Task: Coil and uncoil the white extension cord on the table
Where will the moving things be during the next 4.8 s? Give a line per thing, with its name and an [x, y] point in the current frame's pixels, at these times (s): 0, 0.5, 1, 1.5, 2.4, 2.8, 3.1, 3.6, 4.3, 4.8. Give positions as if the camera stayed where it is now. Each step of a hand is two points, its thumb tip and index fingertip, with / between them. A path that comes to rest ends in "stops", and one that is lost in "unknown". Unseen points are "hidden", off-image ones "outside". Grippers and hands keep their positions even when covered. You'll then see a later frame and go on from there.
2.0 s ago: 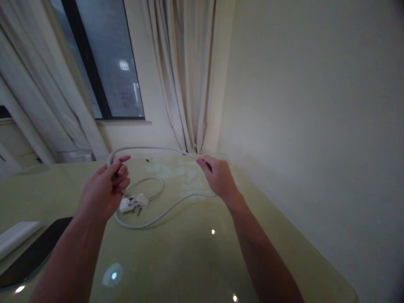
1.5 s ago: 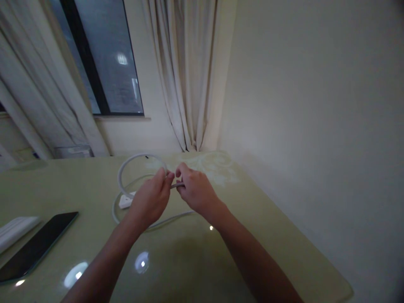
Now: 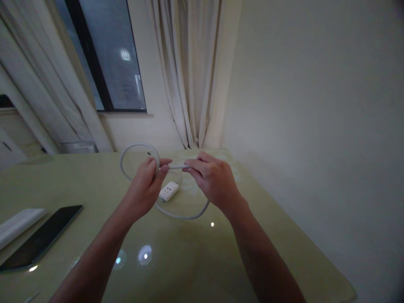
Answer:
white extension cord: [167, 185] [166, 181] [161, 159] [137, 182] [169, 194] [164, 192] [159, 191] [158, 188] [147, 190] [148, 189]
left hand: [169, 166]/[171, 165] [128, 146]/[128, 162] [88, 152]/[85, 160] [153, 164]/[143, 176] [185, 190]/[174, 203] [181, 182]/[170, 202] [175, 172]/[174, 185] [162, 160]/[172, 166] [119, 158]/[140, 163] [108, 150]/[150, 182]
right hand: [185, 168]/[185, 168] [186, 162]/[183, 164] [209, 149]/[213, 154] [190, 169]/[195, 174] [184, 185]/[182, 184] [181, 166]/[181, 169] [178, 162]/[182, 168] [170, 169]/[182, 174] [177, 163]/[176, 157] [171, 174]/[168, 171]

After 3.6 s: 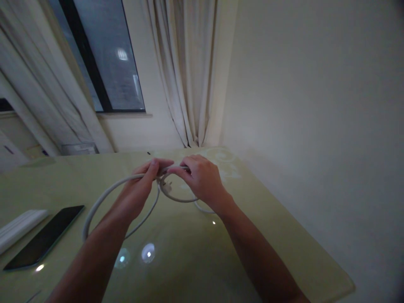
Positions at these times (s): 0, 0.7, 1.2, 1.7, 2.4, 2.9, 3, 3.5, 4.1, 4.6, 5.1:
white extension cord: [158, 187] [146, 189] [147, 189] [176, 192] [196, 189] [193, 183] [196, 181] [200, 179] [191, 180] [184, 179] [179, 180]
left hand: [161, 159]/[171, 165] [117, 158]/[138, 162] [106, 151]/[149, 181] [178, 171]/[174, 163] [201, 191]/[183, 159] [177, 172]/[172, 175] [180, 176]/[176, 183] [198, 183]/[199, 199] [167, 160]/[165, 187] [163, 172]/[167, 159] [173, 164]/[178, 162]
right hand: [169, 168]/[181, 173] [176, 162]/[175, 156] [170, 173]/[167, 170] unknown

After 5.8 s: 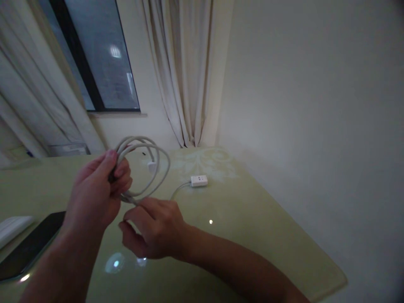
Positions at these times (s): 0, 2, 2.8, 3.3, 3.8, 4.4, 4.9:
white extension cord: [146, 173] [174, 276] [209, 180] [223, 169] [226, 172] stops
left hand: [125, 152]/[116, 165] [164, 249]/[165, 235] [160, 200]/[163, 198] [165, 202]/[169, 201] [179, 230]/[177, 229] [176, 227]/[180, 228] [177, 226]/[180, 228]
right hand: [119, 228]/[124, 220] [176, 217]/[179, 187] [219, 161]/[218, 165] [234, 160]/[235, 159] [150, 242]/[145, 222] [157, 233]/[157, 222] [158, 232]/[160, 226]

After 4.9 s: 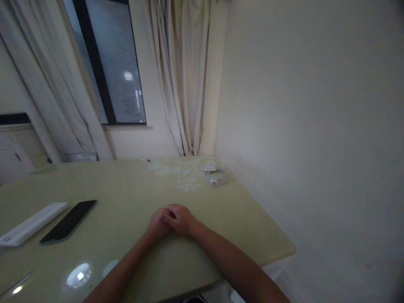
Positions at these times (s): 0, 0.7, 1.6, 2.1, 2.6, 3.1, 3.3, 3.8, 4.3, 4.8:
white extension cord: [215, 174] [215, 174] [215, 174] [215, 174] [194, 169] [175, 176] [179, 173] [182, 172] [179, 162] [187, 170]
left hand: [174, 218]/[177, 220] [174, 217]/[176, 218] [173, 212]/[168, 219] [174, 210]/[165, 216] [174, 209]/[164, 215] [167, 175]/[169, 175] [181, 164]/[182, 172] [156, 156]/[160, 157] [161, 152]/[164, 155] [183, 162]/[185, 169]
right hand: [159, 218]/[161, 216] [159, 217]/[164, 216] [172, 198]/[173, 193] [216, 181]/[217, 176] [194, 166]/[195, 171] [174, 153]/[173, 162] [179, 153]/[177, 161] [191, 160]/[190, 167] [197, 144]/[191, 149] [196, 151]/[196, 150]

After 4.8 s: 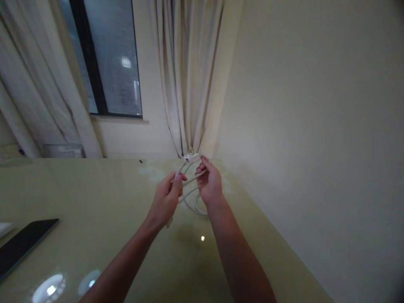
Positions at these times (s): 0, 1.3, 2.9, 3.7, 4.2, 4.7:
white extension cord: [189, 187] [178, 184] [167, 178] [173, 179] [172, 181] [170, 184]
left hand: [185, 175]/[186, 183] [154, 161]/[154, 154] [152, 164]/[155, 158] [151, 163]/[151, 151] [159, 166]/[154, 165] [163, 171]/[170, 160]
right hand: [201, 158]/[202, 157] [144, 196]/[153, 172] [184, 174]/[173, 165] [205, 159]/[200, 156] [197, 165]/[189, 161] [205, 164]/[195, 159]

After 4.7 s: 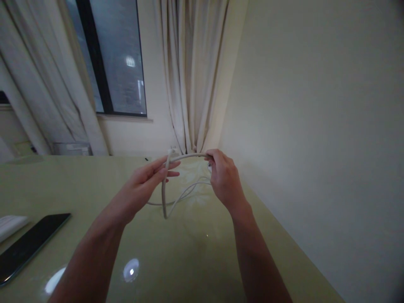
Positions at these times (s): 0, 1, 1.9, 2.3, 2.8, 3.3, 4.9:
white extension cord: [180, 181] [179, 183] [185, 186] [190, 186] [181, 182] [176, 182] [183, 180]
left hand: [172, 168]/[178, 157] [169, 164]/[169, 156] [171, 170]/[172, 171] [178, 180]/[188, 173] [164, 164]/[171, 167] [143, 151]/[148, 158] [135, 176]/[135, 186]
right hand: [213, 161]/[203, 156] [203, 163]/[196, 159] [196, 162]/[196, 170] [200, 157]/[205, 173] [212, 153]/[202, 173] [213, 153]/[205, 173] [238, 155]/[232, 163]

